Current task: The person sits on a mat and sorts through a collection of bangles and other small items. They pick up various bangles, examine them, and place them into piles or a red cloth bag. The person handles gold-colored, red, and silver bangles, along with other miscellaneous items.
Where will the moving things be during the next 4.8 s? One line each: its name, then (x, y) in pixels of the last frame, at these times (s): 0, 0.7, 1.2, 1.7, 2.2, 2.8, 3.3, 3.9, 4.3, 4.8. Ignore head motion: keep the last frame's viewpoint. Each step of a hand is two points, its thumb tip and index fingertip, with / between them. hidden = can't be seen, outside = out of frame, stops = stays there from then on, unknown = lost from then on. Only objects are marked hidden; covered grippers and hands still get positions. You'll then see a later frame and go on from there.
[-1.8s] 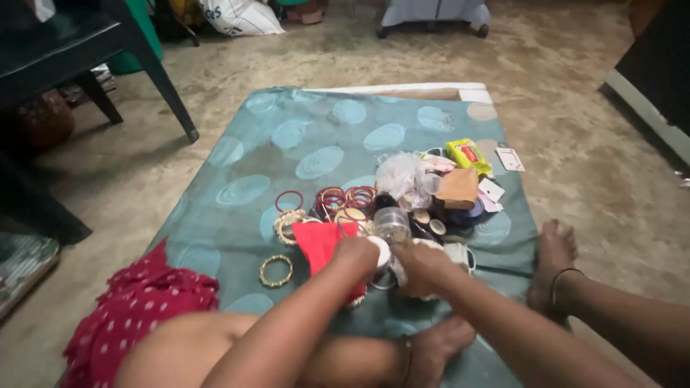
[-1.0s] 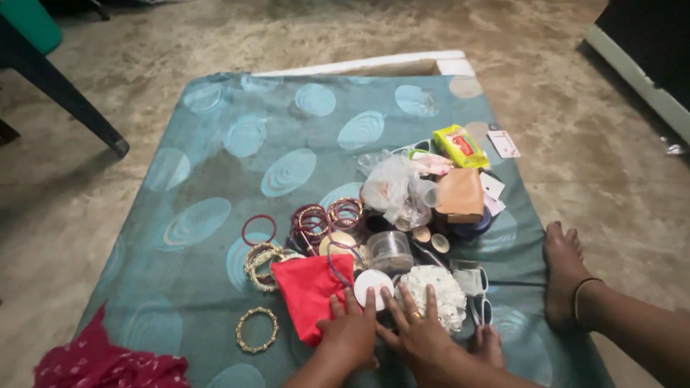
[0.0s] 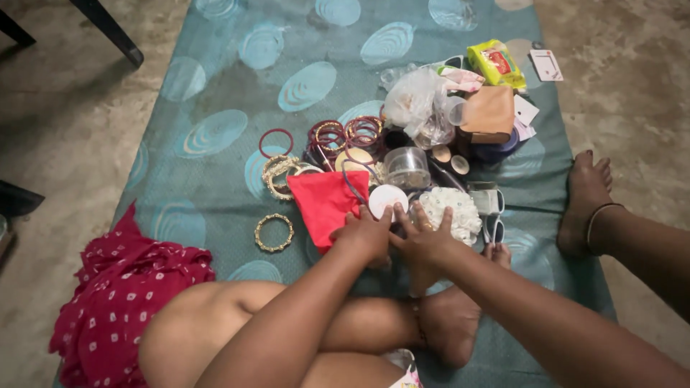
red cloth bag: (325, 203) (325, 203) (325, 203) (325, 203) (360, 224) (386, 171) (410, 179) (384, 93) (397, 166) (407, 171)
round white compact: (388, 202) (387, 197) (393, 200) (409, 231) stops
left hand: (386, 264)/(388, 205) (373, 227)/(378, 207) (390, 227)/(388, 197) (399, 254)/(400, 218) (347, 200)/(347, 192) (346, 148)/(351, 138) (347, 165)/(345, 166) (327, 159)/(336, 153) (389, 172)/(378, 165) (409, 200)/(407, 187)
right hand: (414, 299)/(380, 226) (412, 245)/(391, 204) (483, 200)/(442, 185) (482, 241)/(441, 205) (458, 213)/(420, 181) (433, 190)/(421, 180) (463, 160)/(438, 134) (467, 113)/(447, 94) (467, 200)/(451, 198) (461, 173)/(441, 148)

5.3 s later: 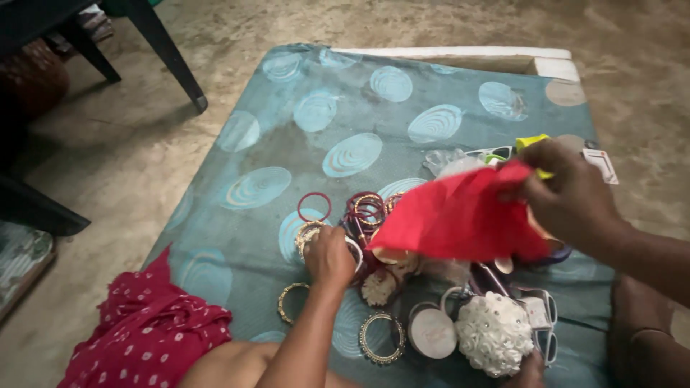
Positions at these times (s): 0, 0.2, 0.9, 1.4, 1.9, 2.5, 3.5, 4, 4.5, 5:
red cloth bag: (458, 218) (453, 142) (446, 234) (446, 233) (439, 232) (441, 230) stops
wide silver bangle: (349, 254) (347, 254) (352, 278) (360, 282) (399, 292) (383, 333) (383, 333) (383, 333) (382, 270) (443, 293)
left hand: (345, 243)/(344, 234) (339, 247)/(337, 237) (337, 259)/(337, 251) (346, 274)/(345, 265) (402, 303)/(389, 276) (355, 276)/(348, 273) (355, 281)/(356, 278) (364, 304)/(363, 296) (386, 275)/(368, 259) (435, 320)/(443, 300)
right hand: (522, 175)/(518, 164) (533, 155)/(542, 138) (499, 288)/(480, 259) (504, 292)/(477, 264) (507, 299)/(479, 274) (505, 311)/(465, 273) (509, 309)/(484, 283) (512, 311)/(488, 283) (506, 306)/(483, 281) (459, 309)/(450, 303)

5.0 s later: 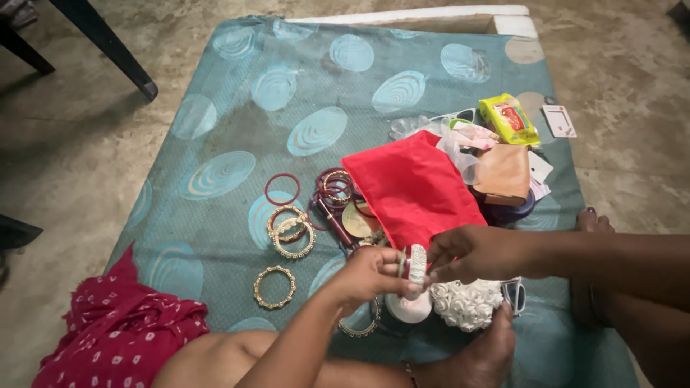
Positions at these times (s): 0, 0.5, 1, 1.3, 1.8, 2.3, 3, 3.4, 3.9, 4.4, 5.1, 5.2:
wide silver bangle: (417, 265) (435, 238) (438, 264) (442, 265) (444, 276) (439, 273) (447, 275) (435, 273) (435, 284) (456, 301) (455, 287) (455, 285)
pair of gold stone-studded bangles: (291, 233) (291, 233) (291, 233) (284, 237) (271, 256) (271, 256) (304, 262) (348, 275) (360, 286) (380, 284) (380, 279) (382, 279)
left hand: (412, 292)/(420, 271) (388, 265)/(384, 257) (325, 246)/(321, 240) (324, 257)/(326, 252) (360, 288)/(358, 280) (295, 228)/(286, 212) (314, 245)/(311, 239) (373, 248)/(368, 237) (384, 267)/(373, 232) (402, 261)/(401, 244) (403, 252)/(387, 270) (403, 252)/(390, 269)
right hand: (434, 279)/(426, 274) (430, 259)/(438, 255) (443, 285)/(442, 262) (453, 289)/(447, 262) (465, 292)/(448, 273) (463, 290)/(447, 270) (468, 292)/(450, 270) (457, 293)/(437, 267) (454, 297)/(432, 275) (452, 300)/(418, 285) (444, 283)/(428, 279) (444, 284)/(437, 277)

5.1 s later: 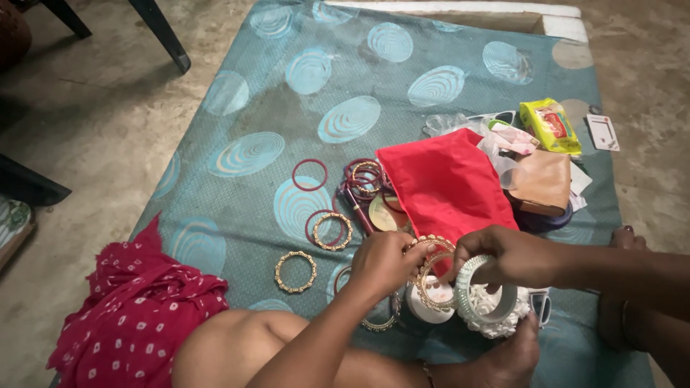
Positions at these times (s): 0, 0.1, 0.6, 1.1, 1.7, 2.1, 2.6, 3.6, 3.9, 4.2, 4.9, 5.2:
wide silver bangle: (486, 289) (486, 287) (477, 279) (480, 297) (470, 293) (471, 271) (451, 295) hidden hidden (430, 258) stops
beaded gold bangle: (295, 272) (295, 272) (295, 272) (295, 272) (295, 272) (295, 272) (295, 272) (295, 272) (295, 272) (295, 272) (335, 220) (334, 223)
pair of gold stone-studded bangles: (433, 271) (433, 270) (432, 259) (437, 264) (430, 263) (446, 238) (444, 239) (445, 268) (443, 255) (448, 242) (498, 253) (516, 261)
left hand: (434, 248)/(415, 264) (435, 248)/(417, 264) (435, 232)/(413, 250) (437, 242)/(420, 249) (413, 229)/(400, 245) (408, 222)/(400, 236) (446, 266)/(451, 252) (453, 308)/(456, 288) (453, 301)/(463, 276) (345, 236)/(344, 235) (339, 218)/(342, 209) (341, 224)/(343, 217)
right hand: (474, 283)/(457, 277) (473, 284)/(466, 277) (456, 267)/(458, 256) (467, 287)/(454, 261) (456, 286)/(447, 258) (458, 278)/(443, 248) (468, 292)/(447, 266) (437, 247)/(439, 232) (432, 249)/(425, 242) (429, 253)/(436, 228) (456, 264)/(455, 233) (462, 267)/(460, 232)

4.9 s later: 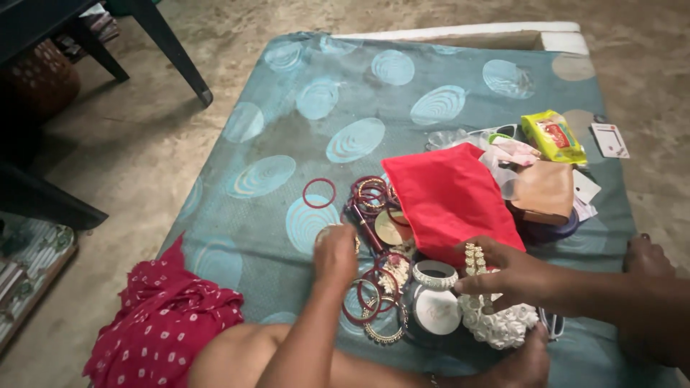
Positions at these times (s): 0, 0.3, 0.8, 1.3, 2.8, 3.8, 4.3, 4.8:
beaded gold bangle: (336, 241) (337, 244) (423, 282) (439, 289) (428, 280) (437, 304) (415, 276) (383, 254)
beaded gold bangle: (342, 244) (342, 243) (436, 280) (452, 288) (438, 279) (448, 301) (438, 284) (400, 249)
pair of gold stone-studded bangles: (475, 272) (482, 273) (487, 277) (472, 289) (456, 279) (465, 295) (464, 284) (471, 279)
left hand: (344, 239)/(347, 230) (347, 245)/(349, 237) (427, 291)/(430, 244) (446, 304)/(457, 255) (455, 294)/(465, 248) (459, 347)/(458, 238) (449, 294)/(448, 251) (416, 262)/(419, 227)
right hand: (455, 283)/(456, 252) (461, 286)/(461, 250) (477, 319)/(464, 242) (463, 329)/(447, 254) (448, 319)/(441, 254) (455, 297)/(438, 283) (452, 320)/(439, 263) (453, 297)/(451, 260)

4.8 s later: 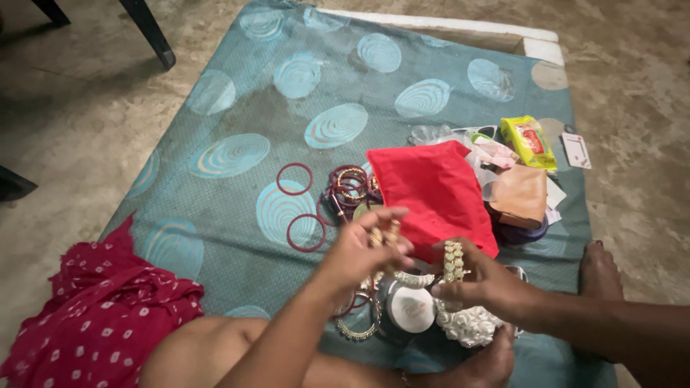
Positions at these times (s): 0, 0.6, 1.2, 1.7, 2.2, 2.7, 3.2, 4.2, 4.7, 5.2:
beaded gold bangle: (376, 240) (319, 213) (261, 242) (261, 247) (261, 247) (261, 247) (261, 247) (255, 241) (382, 270) (413, 266)
beaded gold bangle: (392, 236) (328, 210) (263, 238) (261, 243) (261, 243) (261, 243) (261, 243) (256, 238) (391, 272) (422, 266)
pair of gold stone-studded bangles: (453, 269) (453, 269) (461, 266) (461, 269) (464, 275) (450, 288) (448, 302) (452, 295) (459, 299) (438, 340)
silver beaded bangle: (358, 318) (358, 318) (358, 318) (358, 318) (371, 269) (417, 274) (417, 277) (473, 304) (492, 311) (461, 348)
thin red bangle: (334, 293) (334, 293) (334, 293) (337, 289) (363, 279) (399, 265) (405, 268) (391, 251) hidden hidden
left hand: (404, 250)/(408, 215) (332, 215)/(326, 197) (293, 236)/(290, 226) (337, 286)/(338, 279) (359, 272)/(352, 258) (390, 246)/(408, 237) (406, 270)/(414, 243) (283, 228)/(272, 220) (370, 281)/(385, 231) (402, 291)/(422, 235)
right hand: (435, 287)/(433, 250) (436, 284)/(439, 249) (443, 283)/(444, 249) (445, 288)/(443, 249) (447, 292)/(447, 256) (448, 327)/(415, 271) (449, 346)/(422, 259) (456, 335)/(431, 258) (462, 340)/(437, 269) (443, 383)/(405, 305)

